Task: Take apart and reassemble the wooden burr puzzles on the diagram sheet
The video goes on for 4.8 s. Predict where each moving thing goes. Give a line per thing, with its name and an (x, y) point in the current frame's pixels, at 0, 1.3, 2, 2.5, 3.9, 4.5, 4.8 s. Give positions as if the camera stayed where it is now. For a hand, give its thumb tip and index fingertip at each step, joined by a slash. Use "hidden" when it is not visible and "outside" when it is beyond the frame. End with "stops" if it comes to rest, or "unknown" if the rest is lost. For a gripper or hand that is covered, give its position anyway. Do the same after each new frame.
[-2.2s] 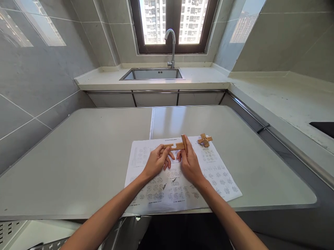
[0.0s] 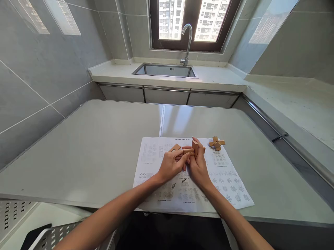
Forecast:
dark wooden cross burr puzzle: (190, 149) (186, 147) (185, 151) (187, 153) (178, 152) (180, 157) (178, 159)
left hand: (191, 154)/(194, 153) (185, 151)/(190, 153) (178, 145)/(181, 151) (179, 147)/(182, 154) (169, 139)/(173, 149) (175, 143)/(177, 154) (174, 143)/(176, 156)
right hand: (189, 151)/(193, 138) (191, 152)/(191, 138) (219, 152)/(219, 139) (209, 158)/(204, 151) (182, 154)/(185, 155) (194, 151)/(191, 153) (186, 157)/(183, 158)

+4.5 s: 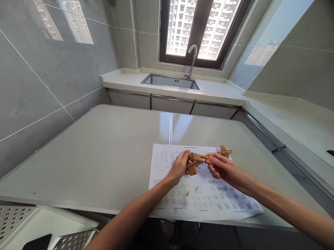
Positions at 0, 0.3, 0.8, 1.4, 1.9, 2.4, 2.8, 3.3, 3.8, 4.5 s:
dark wooden cross burr puzzle: (195, 162) (193, 164) (192, 165) (189, 170) (195, 165) (207, 158) (215, 149) stops
left hand: (191, 148)/(191, 160) (190, 149)/(190, 162) (188, 148)/(192, 159) (191, 151)/(189, 156) (191, 150)/(201, 155) (193, 154)/(198, 149) (185, 164)/(190, 154) (154, 190)/(162, 167) (154, 186)/(162, 166) (153, 180)/(159, 159)
right hand: (210, 156)/(205, 159) (204, 162)/(198, 163) (198, 164)/(196, 165) (193, 169)/(192, 168) (196, 163)/(195, 166) (211, 161)/(213, 162) (222, 163)/(219, 163) (229, 205)/(215, 185) (230, 204)/(216, 184) (217, 193)/(211, 172)

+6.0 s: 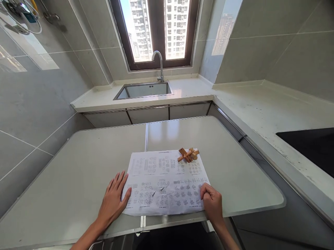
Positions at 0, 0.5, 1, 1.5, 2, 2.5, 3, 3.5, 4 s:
left hand: (129, 189)/(128, 173) (132, 183)/(130, 167) (130, 184)/(128, 177) (128, 188)/(122, 196) (129, 186)/(122, 196) (129, 185)/(123, 196) (129, 185)/(124, 195) (129, 185)/(124, 195) (127, 183)/(123, 192)

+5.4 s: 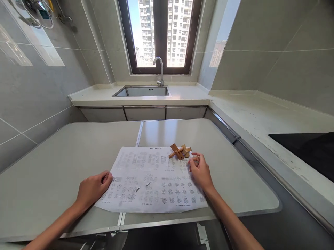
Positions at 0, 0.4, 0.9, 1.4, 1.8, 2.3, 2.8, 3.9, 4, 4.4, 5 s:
light wooden burr puzzle: (185, 151) (186, 148) (155, 147) (146, 151) (146, 151) (149, 155) (151, 155) (151, 156) (152, 156) (151, 156) (149, 153)
left hand: (111, 176)/(101, 185) (126, 170)/(115, 177) (144, 147)/(151, 152) (140, 148)/(148, 149) (148, 154)/(146, 147) (151, 160)/(150, 148) (152, 161)/(150, 148) (154, 161)/(151, 147) (154, 160)/(151, 147) (153, 160)/(150, 147) (152, 157)/(149, 148)
right hand: (190, 159)/(191, 155) (188, 144)/(190, 148) (158, 143)/(156, 144) (148, 152)/(148, 149) (156, 150)/(156, 148) (152, 150)/(152, 154) (152, 149)/(155, 157) (152, 149)/(155, 158) (152, 149)/(155, 158) (153, 149)/(155, 157) (150, 149)/(153, 154)

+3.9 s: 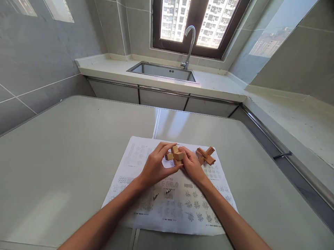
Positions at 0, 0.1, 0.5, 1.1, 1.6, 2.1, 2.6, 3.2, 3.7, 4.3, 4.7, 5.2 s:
light wooden burr puzzle: (175, 155) (175, 155) (174, 154) (172, 151) (176, 149) (178, 149) (177, 151) (177, 151) (174, 154) (174, 156) (170, 157) (169, 158)
light notched wooden puzzle piece: hidden hidden hidden hidden (171, 149) (170, 148) (159, 142) (157, 147) (155, 145) (152, 143) stops
left hand: (180, 164)/(179, 145) (180, 163)/(179, 145) (180, 163)/(177, 144) (179, 159)/(175, 145) (177, 157)/(171, 144) (176, 156)/(170, 143) (166, 146)/(157, 137) (163, 150)/(157, 141) (169, 149)/(171, 145) (172, 152)/(171, 154) (170, 150)/(169, 153) (169, 148)/(168, 153)
right hand: (180, 148)/(179, 159) (180, 148)/(180, 159) (181, 147)/(179, 158) (179, 148)/(179, 154) (184, 145)/(184, 153) (184, 145)/(185, 154) (185, 145)/(186, 152) (184, 146)/(186, 153) (180, 148)/(182, 154) (178, 150)/(179, 156) (177, 152)/(176, 155) (175, 153)/(175, 154)

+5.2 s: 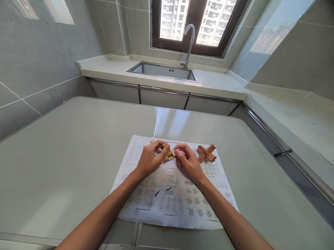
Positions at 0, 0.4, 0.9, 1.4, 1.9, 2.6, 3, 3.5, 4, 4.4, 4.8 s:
dark wooden cross burr puzzle: (207, 153) (207, 153) (207, 153) (207, 153) (207, 153) (207, 153) (207, 153) (209, 152) (193, 150) (184, 162) (184, 163)
light wooden burr puzzle: (169, 156) (170, 156) (171, 148) (170, 148) (164, 150) (160, 151) (150, 143) (146, 139) (142, 141) stops
light notched wooden puzzle piece: (152, 142) (152, 142) (152, 142) (152, 142) (163, 150) hidden hidden hidden hidden hidden hidden
left hand: (169, 147)/(169, 151) (169, 147)/(168, 151) (153, 135)/(153, 138) (151, 139)/(150, 143) (169, 158)/(167, 145) (167, 156)/(165, 144) (154, 145)/(152, 136) (148, 142)/(146, 134) (165, 148)/(167, 145) (177, 156)/(182, 150) (176, 155)/(179, 155)
right hand: (175, 151)/(175, 152) (175, 151)/(173, 154) (179, 147)/(177, 148) (175, 151)/(177, 152) (171, 154)/(172, 153) (176, 148)/(175, 152) (209, 138)/(191, 148) (201, 140)/(192, 148) (178, 156)/(173, 161) (168, 169)/(168, 180) (169, 172)/(167, 180)

